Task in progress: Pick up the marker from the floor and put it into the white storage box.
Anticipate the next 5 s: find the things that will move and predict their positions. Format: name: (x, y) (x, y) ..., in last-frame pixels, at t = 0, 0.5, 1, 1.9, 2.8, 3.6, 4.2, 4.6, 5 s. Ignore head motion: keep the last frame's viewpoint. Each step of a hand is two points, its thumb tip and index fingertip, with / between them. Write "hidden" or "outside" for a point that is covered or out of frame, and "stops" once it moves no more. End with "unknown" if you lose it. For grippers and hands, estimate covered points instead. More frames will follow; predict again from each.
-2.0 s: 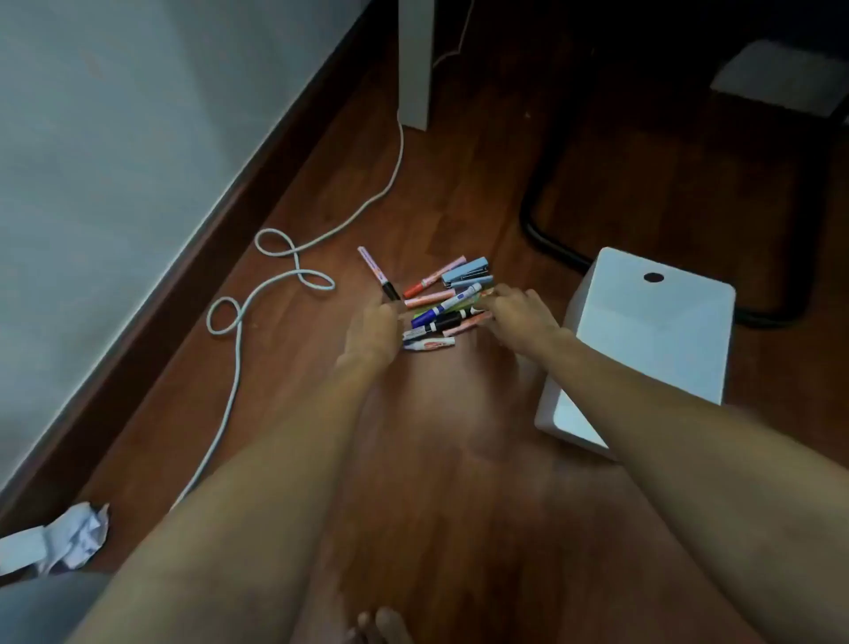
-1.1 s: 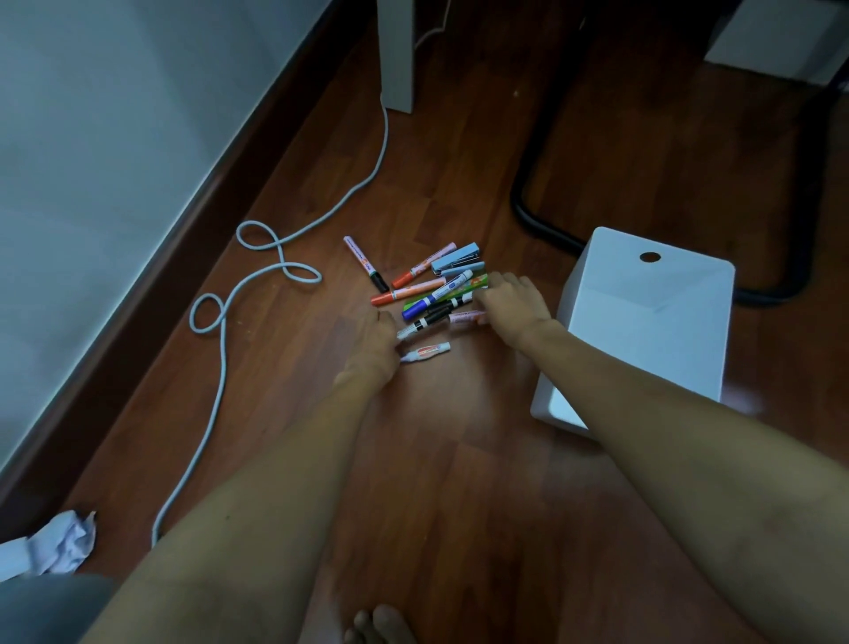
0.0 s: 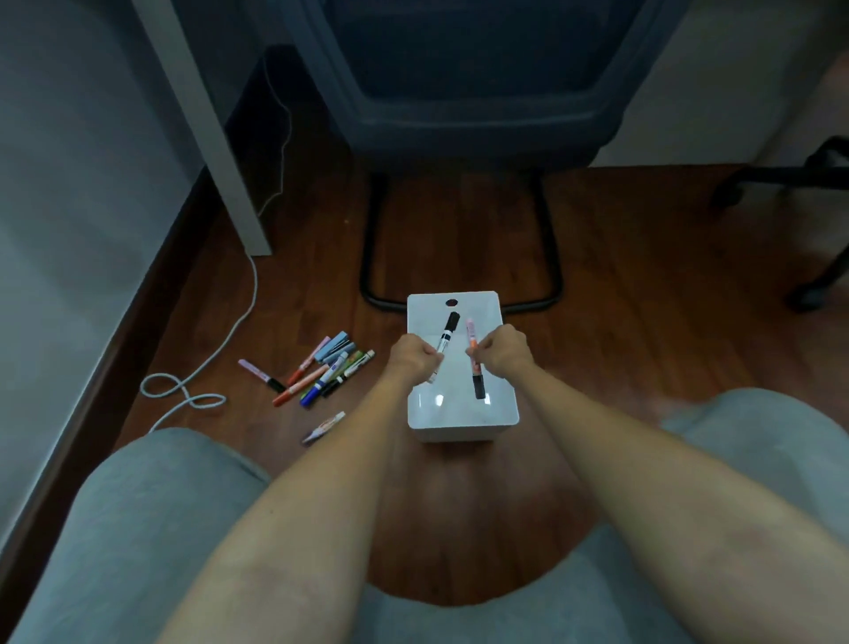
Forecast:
white marker with black cap: (444, 343) (438, 395) stops
pink-orange marker with black cap: (475, 359) (479, 391) stops
white correction pen: (324, 428) (324, 428) (324, 428) (321, 412) (442, 316) (471, 383) stops
white marker with black cap: (349, 372) (349, 372) (349, 372) (347, 383) (473, 314) (469, 344) (467, 365) stops
orange marker with red cap: (301, 385) (301, 385) (301, 385) (301, 385) (301, 385) (309, 379) (314, 374) (317, 378) (333, 373)
white marker with blue cap: (324, 378) (324, 378) (324, 378) (324, 378) (324, 378) (324, 378) (324, 378) (326, 381) (345, 391)
left hand: (442, 356)/(438, 363) (354, 322)/(355, 326) (293, 395)/(293, 392) (320, 420)/(315, 425) (441, 330)/(438, 328) (335, 314)/(335, 315) (292, 377)/(297, 373) (302, 388)/(306, 387) (322, 383)/(326, 386)
right hand: (467, 350)/(482, 355) (412, 312)/(424, 319) (343, 350)/(348, 346) (353, 390)/(361, 382) (463, 340)/(481, 336) (382, 322)/(399, 325) (330, 373)/(350, 371) (326, 362)/(343, 376) (336, 377)/(350, 377)

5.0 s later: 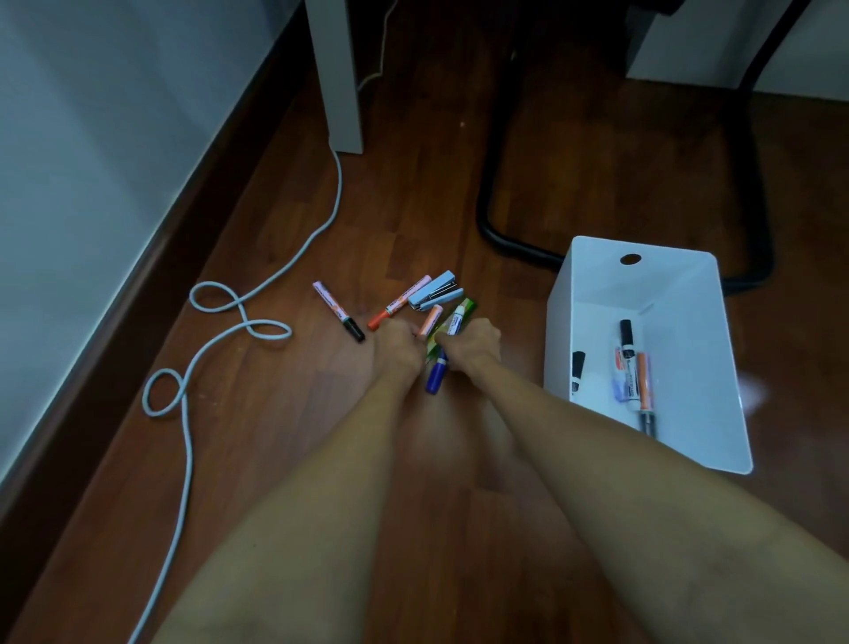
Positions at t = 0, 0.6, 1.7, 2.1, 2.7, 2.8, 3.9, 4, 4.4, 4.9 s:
orange marker with red cap: (428, 324) (535, 267) (601, 403) stops
white marker with blue cap: (444, 352) (614, 260) (598, 393) stops
pink-orange marker with black cap: (338, 311) (338, 311) (338, 311) (338, 311) (342, 309) (349, 309) (626, 304) (621, 318) (586, 338) (586, 338)
light blue stapler: (435, 291) (435, 291) (435, 291) (435, 291) (431, 291) (431, 288) (668, 306) (661, 323) (601, 365) (601, 365)
left hand: (420, 336)/(423, 341) (553, 257)/(548, 263) (394, 259)/(393, 267) (327, 284)/(318, 300) (353, 304)/(333, 307) (359, 302)/(340, 305) (671, 297)/(628, 295) (668, 315)/(625, 309) (625, 276)/(594, 280) (399, 254)/(390, 258)
right hand: (437, 332)/(451, 335) (598, 235)/(615, 251) (507, 262)/(517, 277) (435, 281)/(458, 290) (420, 277)/(440, 291) (416, 278)/(441, 289) (660, 307)/(691, 310) (655, 327)/(687, 330) (665, 304)/(687, 310) (491, 245)/(502, 268)

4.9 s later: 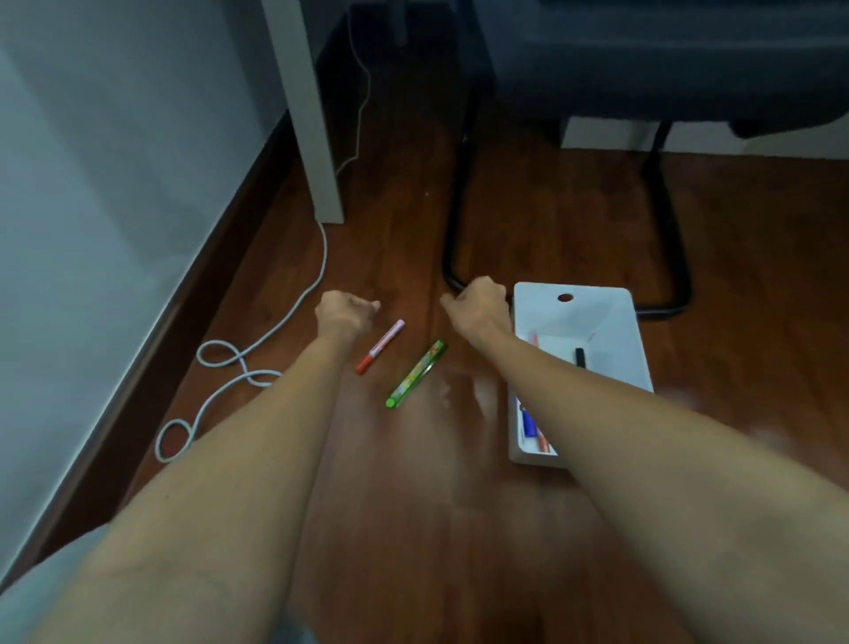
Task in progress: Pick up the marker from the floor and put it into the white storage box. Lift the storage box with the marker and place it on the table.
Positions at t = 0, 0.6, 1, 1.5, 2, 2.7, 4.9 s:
pink marker with red cap: (379, 347) (385, 339) (399, 358) (400, 345) (520, 262) outside outside
green highlighter pen: (415, 374) (423, 369) (432, 379) (447, 356) (565, 278) outside outside
left hand: (374, 306)/(367, 310) (380, 352)/(366, 351) (400, 373)/(394, 377) (402, 363)/(397, 372) (528, 276)/(518, 282) (569, 320)/(557, 328) unknown
right hand: (446, 295)/(458, 312) (416, 366)/(441, 358) (418, 381)/(440, 373) (433, 356)/(452, 357) (549, 279)/(568, 285) (637, 337)/(634, 348) unknown

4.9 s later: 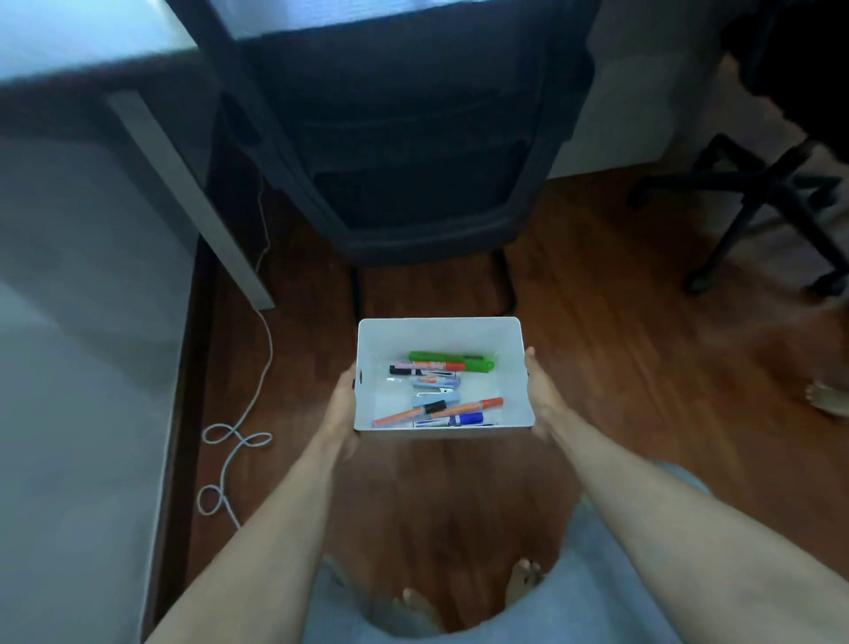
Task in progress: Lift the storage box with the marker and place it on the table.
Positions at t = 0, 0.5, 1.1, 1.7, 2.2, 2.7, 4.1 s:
white storage box: hidden (451, 179) hidden hidden outside outside outside

